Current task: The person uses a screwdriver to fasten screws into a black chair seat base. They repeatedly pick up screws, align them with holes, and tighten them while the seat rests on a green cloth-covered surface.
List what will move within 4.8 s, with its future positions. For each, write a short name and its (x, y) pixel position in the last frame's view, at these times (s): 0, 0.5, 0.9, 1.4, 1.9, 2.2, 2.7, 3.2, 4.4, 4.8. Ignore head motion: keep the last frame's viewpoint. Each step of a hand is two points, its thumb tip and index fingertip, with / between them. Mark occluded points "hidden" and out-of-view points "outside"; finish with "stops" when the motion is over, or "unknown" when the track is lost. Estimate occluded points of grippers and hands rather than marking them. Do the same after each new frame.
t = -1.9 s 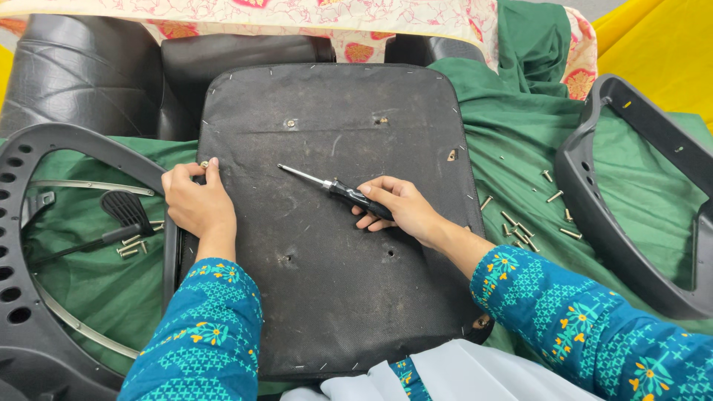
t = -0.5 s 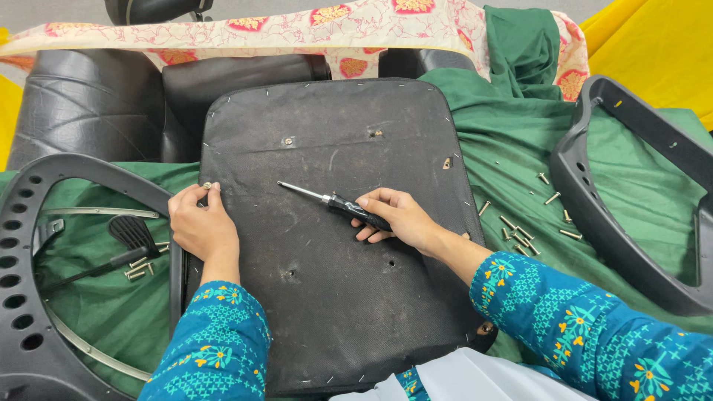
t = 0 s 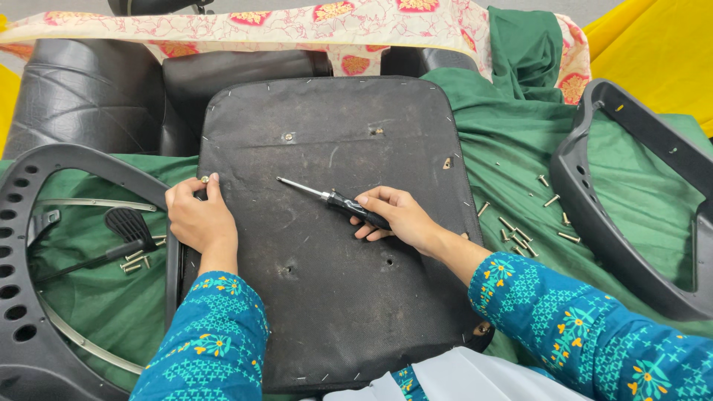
black-handled screwdriver: (336, 200) (336, 199) (338, 199) (341, 192) (390, 193) (412, 197) (449, 204) (510, 216) (449, 217) (435, 220)
silver screw: (205, 179) (207, 179) (205, 179) (216, 188) (340, 204) hidden hidden hidden hidden hidden
left hand: (213, 179)/(205, 188) (214, 184)/(209, 187) (211, 178)/(203, 184) (210, 183)/(216, 192) (334, 195)/(329, 196) (385, 209)/(382, 210) (412, 228)/(389, 196) unknown
right hand: (363, 198)/(354, 204) (365, 197)/(355, 203) (366, 198)/(357, 204) (371, 190)/(358, 197) (374, 210)/(367, 203) (391, 203)/(385, 206) (423, 219)/(423, 208) (486, 224)/(489, 222) (434, 224)/(430, 236) (428, 238)/(425, 236)

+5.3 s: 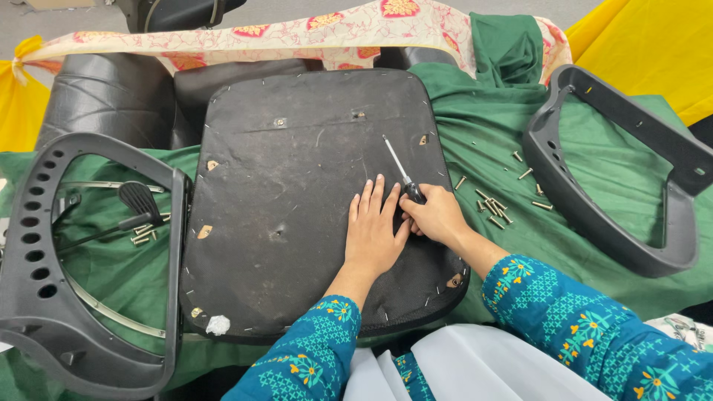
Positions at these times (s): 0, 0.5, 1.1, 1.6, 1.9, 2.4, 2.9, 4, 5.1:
black-handled screwdriver: (410, 186) (408, 184) (341, 151) (297, 92) (279, 71) (278, 69) (277, 69) (280, 62) (279, 58)
left hand: (409, 221)/(396, 184) (409, 223)/(397, 184) (335, 175)/(313, 143) (292, 157)/(260, 132) (287, 155)/(257, 131) (280, 155)/(260, 133) (278, 155)/(259, 135) (269, 162)/(241, 143) unknown
right hand: (404, 200)/(405, 204) (402, 197)/(408, 207) (356, 170)/(353, 144) (303, 85)/(310, 53) (280, 59)/(285, 28) (275, 51)/(280, 21) (271, 52)/(271, 25) (271, 43)/(272, 9) (271, 25)/(276, 13)

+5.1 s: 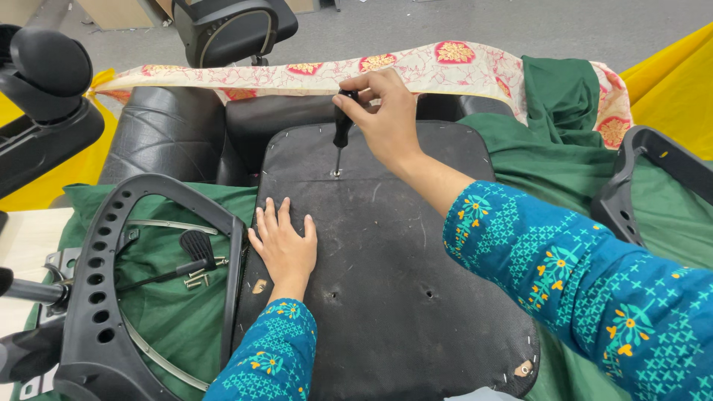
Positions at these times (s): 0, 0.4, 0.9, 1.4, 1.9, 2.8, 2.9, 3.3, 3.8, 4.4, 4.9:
right hand: (338, 100)/(344, 88) (335, 101)/(351, 89) (326, 107)/(334, 92) (325, 107)/(329, 93) (332, 104)/(331, 85) (325, 107)/(330, 97) (332, 102)/(330, 89) (320, 109)/(331, 98) (326, 111)/(325, 95) (325, 109)/(327, 93) (332, 103)/(330, 89)

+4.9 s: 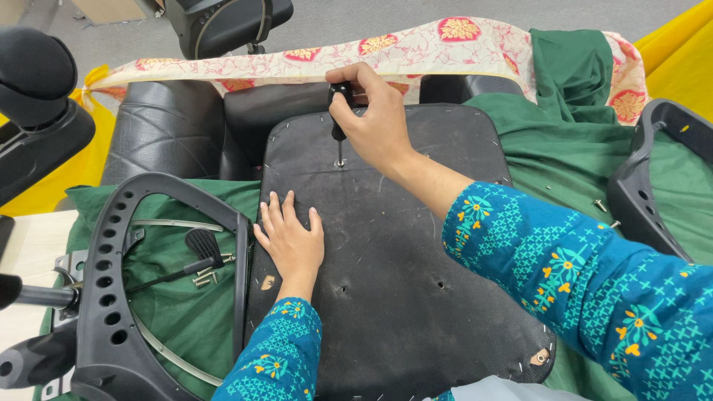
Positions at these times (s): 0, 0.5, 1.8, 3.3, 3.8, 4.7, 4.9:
right hand: (335, 95)/(331, 79) (336, 93)/(331, 76) (325, 101)/(331, 85) (333, 98)/(329, 80) (328, 99)/(324, 84) (319, 105)/(323, 90) (324, 102)/(322, 88)

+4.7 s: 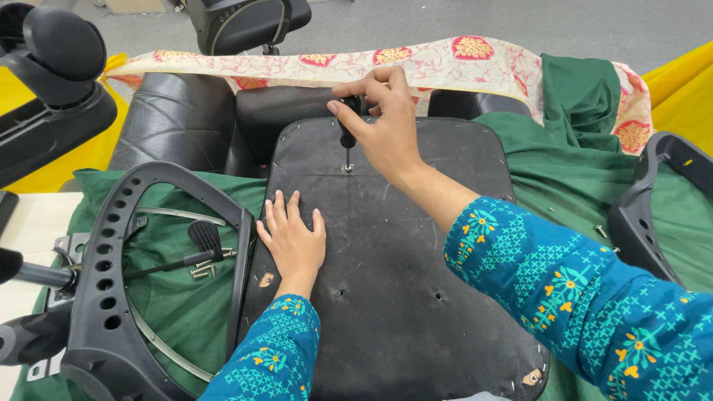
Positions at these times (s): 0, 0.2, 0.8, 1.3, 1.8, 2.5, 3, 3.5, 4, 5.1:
black-handled screwdriver: (348, 133) (347, 131) (345, 132) (345, 131) (345, 127) (385, 148) (407, 219) (407, 214) (403, 221) (404, 223)
silver screw: (348, 168) (347, 168) (346, 168) (344, 165) (342, 167) (345, 166) (335, 173) (339, 171) hidden (328, 171)
right hand: (335, 107)/(340, 93) (340, 104)/(339, 91) (340, 105)/(338, 90) (331, 109)/(336, 98) (344, 111)/(338, 89) (400, 136)/(412, 133) (432, 228)/(432, 218) (425, 229)/(420, 215) (414, 246)/(411, 224) (416, 251)/(412, 235)

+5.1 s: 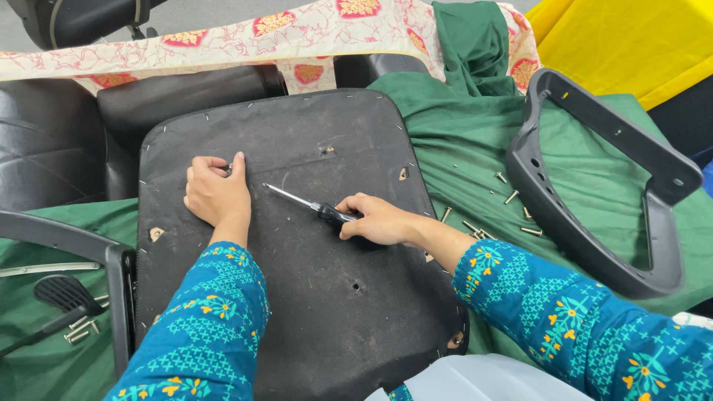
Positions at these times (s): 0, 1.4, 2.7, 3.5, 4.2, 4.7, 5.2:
left hand: (240, 157)/(224, 169) (238, 166)/(238, 161) (235, 174)/(232, 167) (238, 172)/(231, 172) (242, 163)/(236, 158) (244, 153)/(228, 162) (235, 168)/(233, 159)

